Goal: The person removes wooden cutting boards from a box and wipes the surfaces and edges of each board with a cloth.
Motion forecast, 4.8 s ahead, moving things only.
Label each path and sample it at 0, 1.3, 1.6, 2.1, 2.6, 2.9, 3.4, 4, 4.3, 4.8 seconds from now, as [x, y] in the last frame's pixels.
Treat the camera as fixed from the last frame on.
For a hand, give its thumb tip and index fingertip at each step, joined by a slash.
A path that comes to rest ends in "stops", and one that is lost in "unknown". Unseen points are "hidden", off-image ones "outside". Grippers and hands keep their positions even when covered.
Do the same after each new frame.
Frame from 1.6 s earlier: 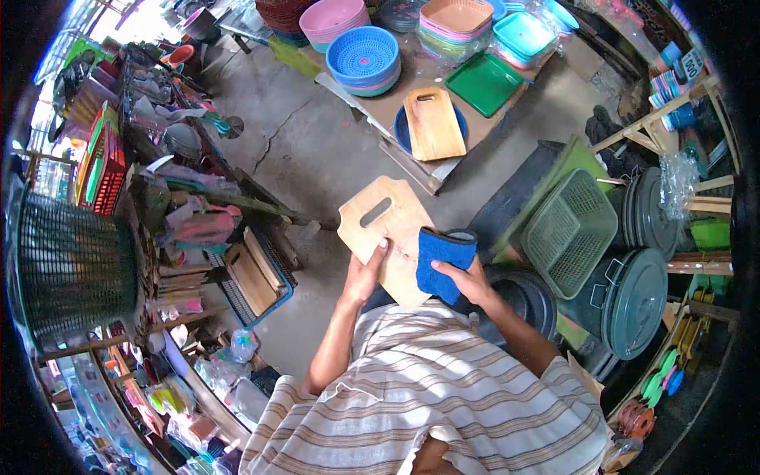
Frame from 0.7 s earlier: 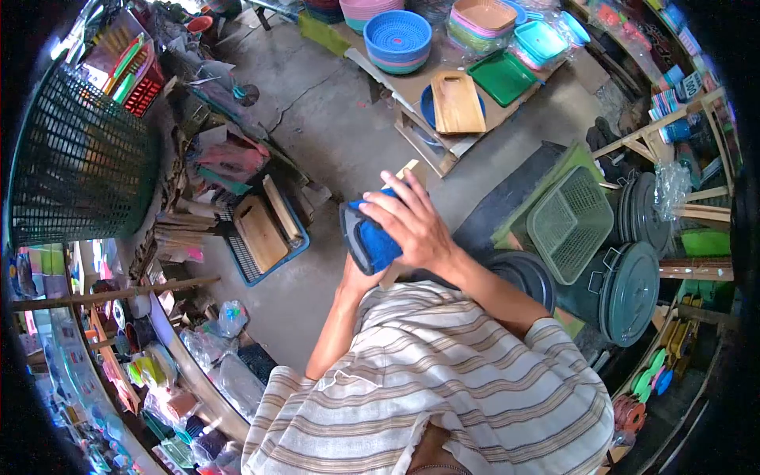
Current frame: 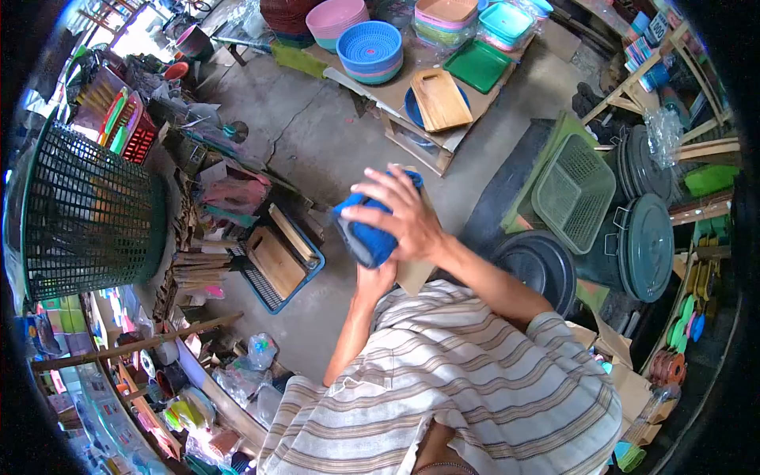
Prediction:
blue and grey cloth: [372, 223] [416, 179] [359, 161] [370, 176] [405, 129] [365, 191] [387, 203] [390, 163] [365, 156] [381, 236]
pale wooden cutting board with central knot: [414, 255] [373, 219] [381, 229] [371, 226] [376, 210] [373, 203] [320, 208] [344, 204] [380, 216] [378, 172]
left hand: [399, 245]/[377, 218] [322, 237]/[325, 213] [318, 236]/[327, 207] [311, 226]/[328, 201] [322, 206]/[344, 195] [313, 204]/[335, 192] [260, 215]/[278, 188] [314, 204]/[348, 178] [348, 176]/[394, 169] [371, 189]/[395, 178]
right hand: [366, 247]/[348, 212] [427, 191]/[407, 154] [372, 172]/[347, 130] [399, 192]/[362, 151] [411, 155]/[408, 101] [363, 226]/[336, 181] [406, 217]/[378, 184] [400, 178]/[393, 119] [363, 196]/[345, 136] [379, 253]/[350, 243]

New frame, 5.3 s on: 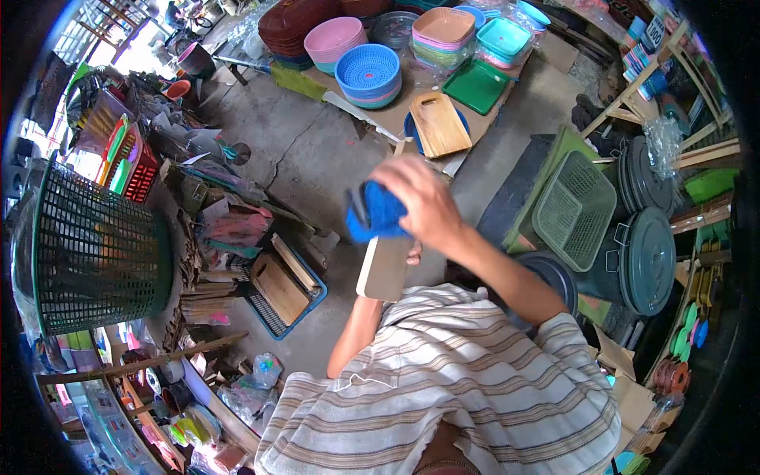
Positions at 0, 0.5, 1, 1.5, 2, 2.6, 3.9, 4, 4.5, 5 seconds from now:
blue and grey cloth: [375, 211] [386, 150] [398, 272] [394, 297] [412, 290] [363, 311] [289, 294] [284, 293] [327, 307] [391, 313]
pale wooden cutting board with central knot: [385, 252] [405, 233] [368, 225] [355, 255] [340, 294] [326, 326] [274, 278] [277, 285] stops
left hand: [383, 224]/[403, 211] [383, 228]/[390, 213] [329, 236]/[354, 219] [327, 259]/[348, 244] [317, 297]/[338, 287] [303, 333]/[318, 322] [279, 298]/[269, 294] [283, 299]/[273, 293] [308, 300]/[325, 300] [364, 300]/[382, 302]
right hand: [402, 206]/[378, 176] [396, 161]/[381, 123] [402, 293]/[377, 280] [403, 301]/[381, 289] [414, 278]/[414, 270] [362, 305]/[349, 309] [301, 299]/[301, 293] [300, 301]/[298, 291] [327, 324]/[330, 289] [402, 316]/[401, 301]

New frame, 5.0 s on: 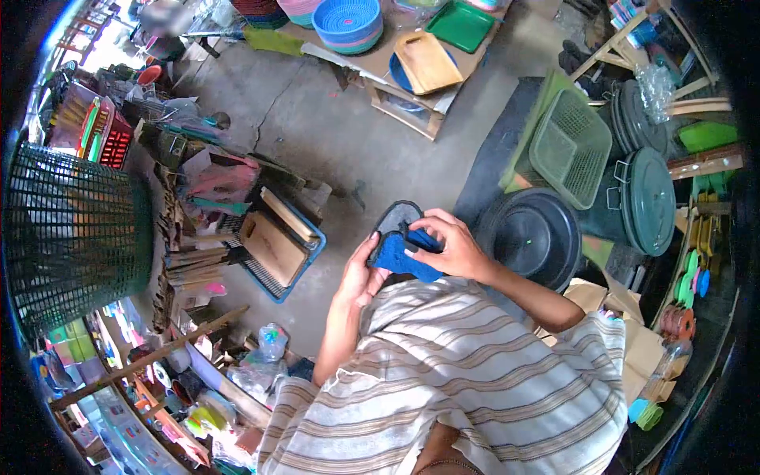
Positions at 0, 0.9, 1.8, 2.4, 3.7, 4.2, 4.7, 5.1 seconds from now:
blue and grey cloth: [404, 243] [428, 151] [423, 87] [461, 92] [454, 93] [441, 78] [433, 70] [424, 76]
left hand: [372, 233]/[391, 233] [401, 139]/[407, 130] [431, 108]/[424, 93] [463, 104]/[446, 101] [443, 92]/[455, 102] [445, 91]/[448, 94] [436, 72]/[434, 70] [354, 45]/[406, 49]
right hand: [416, 245]/[414, 228] [445, 151]/[450, 137] [431, 83]/[434, 83] [470, 84]/[468, 75] [456, 80]/[459, 85] [456, 82]/[460, 81] [456, 90]/[454, 66] [442, 66]/[433, 64]

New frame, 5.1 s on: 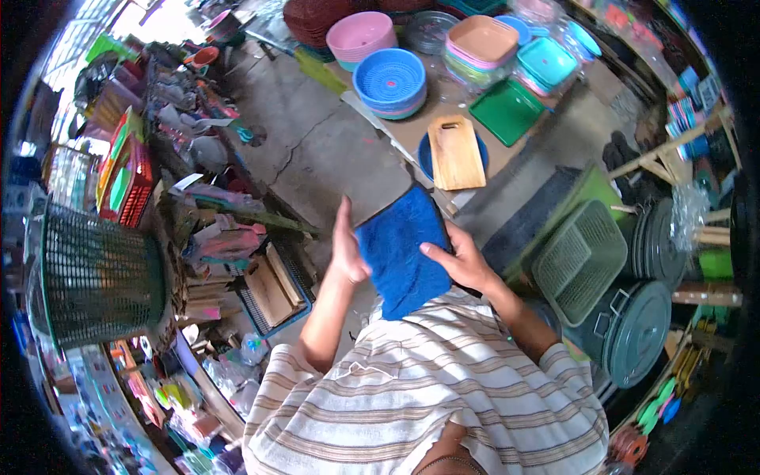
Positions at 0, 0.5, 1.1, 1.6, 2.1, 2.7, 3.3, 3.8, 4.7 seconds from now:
blue and grey cloth: [404, 251] [434, 235] [489, 247] [485, 248] [460, 178] [472, 150] [474, 176] [480, 260] [352, 287]
golden wooden cutting board with handle slot: [455, 152] [455, 152] [455, 152] [455, 152] [455, 152] [451, 150] [455, 164] [456, 231] [351, 292]
left hand: [345, 200]/[402, 204] [419, 245]/[404, 217] [473, 241]/[467, 225] [483, 228]/[472, 224] [435, 161]/[434, 166] [450, 164]/[443, 162] [443, 173]/[435, 164] [429, 242]/[444, 237] [313, 314]/[356, 288]
right hand: [423, 249]/[420, 233] [459, 225]/[465, 205] [522, 240]/[518, 202] [492, 256]/[463, 235] [460, 180]/[453, 181] [470, 149]/[472, 153] [473, 180]/[475, 175] [478, 267]/[478, 258] [359, 306]/[362, 275]

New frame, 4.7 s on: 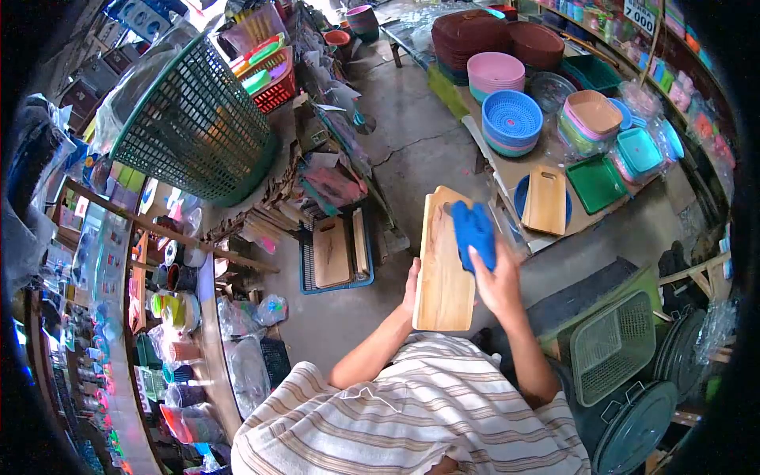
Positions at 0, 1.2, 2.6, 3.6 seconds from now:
blue and grey cloth: [473, 235] [398, 283] [474, 213] [471, 256]
golden wooden cutting board with handle slot: [444, 261] [423, 249] [438, 276] [436, 277]
left hand: [412, 258]/[456, 255] [393, 263]/[436, 258] [394, 264]/[435, 249] [409, 247]/[429, 242]
right hand: [472, 254]/[484, 228] [401, 316]/[392, 281] [474, 236]/[478, 205] [459, 274]/[467, 245]

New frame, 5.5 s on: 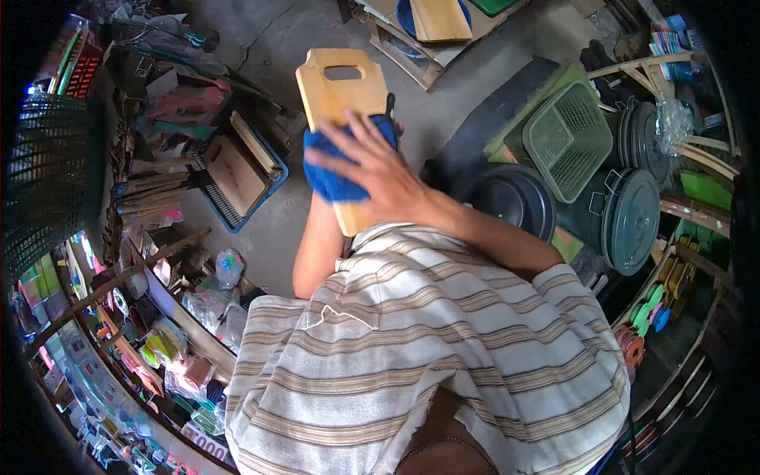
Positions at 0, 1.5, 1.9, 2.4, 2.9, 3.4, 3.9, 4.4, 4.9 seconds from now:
blue and grey cloth: [344, 160] [383, 58] [333, 142] [390, 176] [360, 238] [287, 231] [256, 201] [244, 190] [303, 247]
golden wooden cutting board with handle slot: [348, 131] [362, 130] [314, 137] [326, 168] [301, 212] [246, 215] [231, 185] [229, 169] [233, 175]
left hand: [309, 116]/[343, 91] [307, 93]/[375, 70] [278, 115]/[319, 91] [281, 139]/[318, 128] [265, 202]/[279, 193] [246, 238]/[230, 229] [245, 219]/[229, 202] [241, 214]/[230, 198] [248, 208]/[234, 196]
right hand: [340, 193]/[312, 150] [390, 65]/[380, 35] [348, 175]/[322, 149] [382, 170]/[379, 173] [348, 246]/[344, 234] [279, 234]/[281, 228] [248, 198]/[254, 194] [253, 203]/[254, 198] [297, 249]/[303, 238]

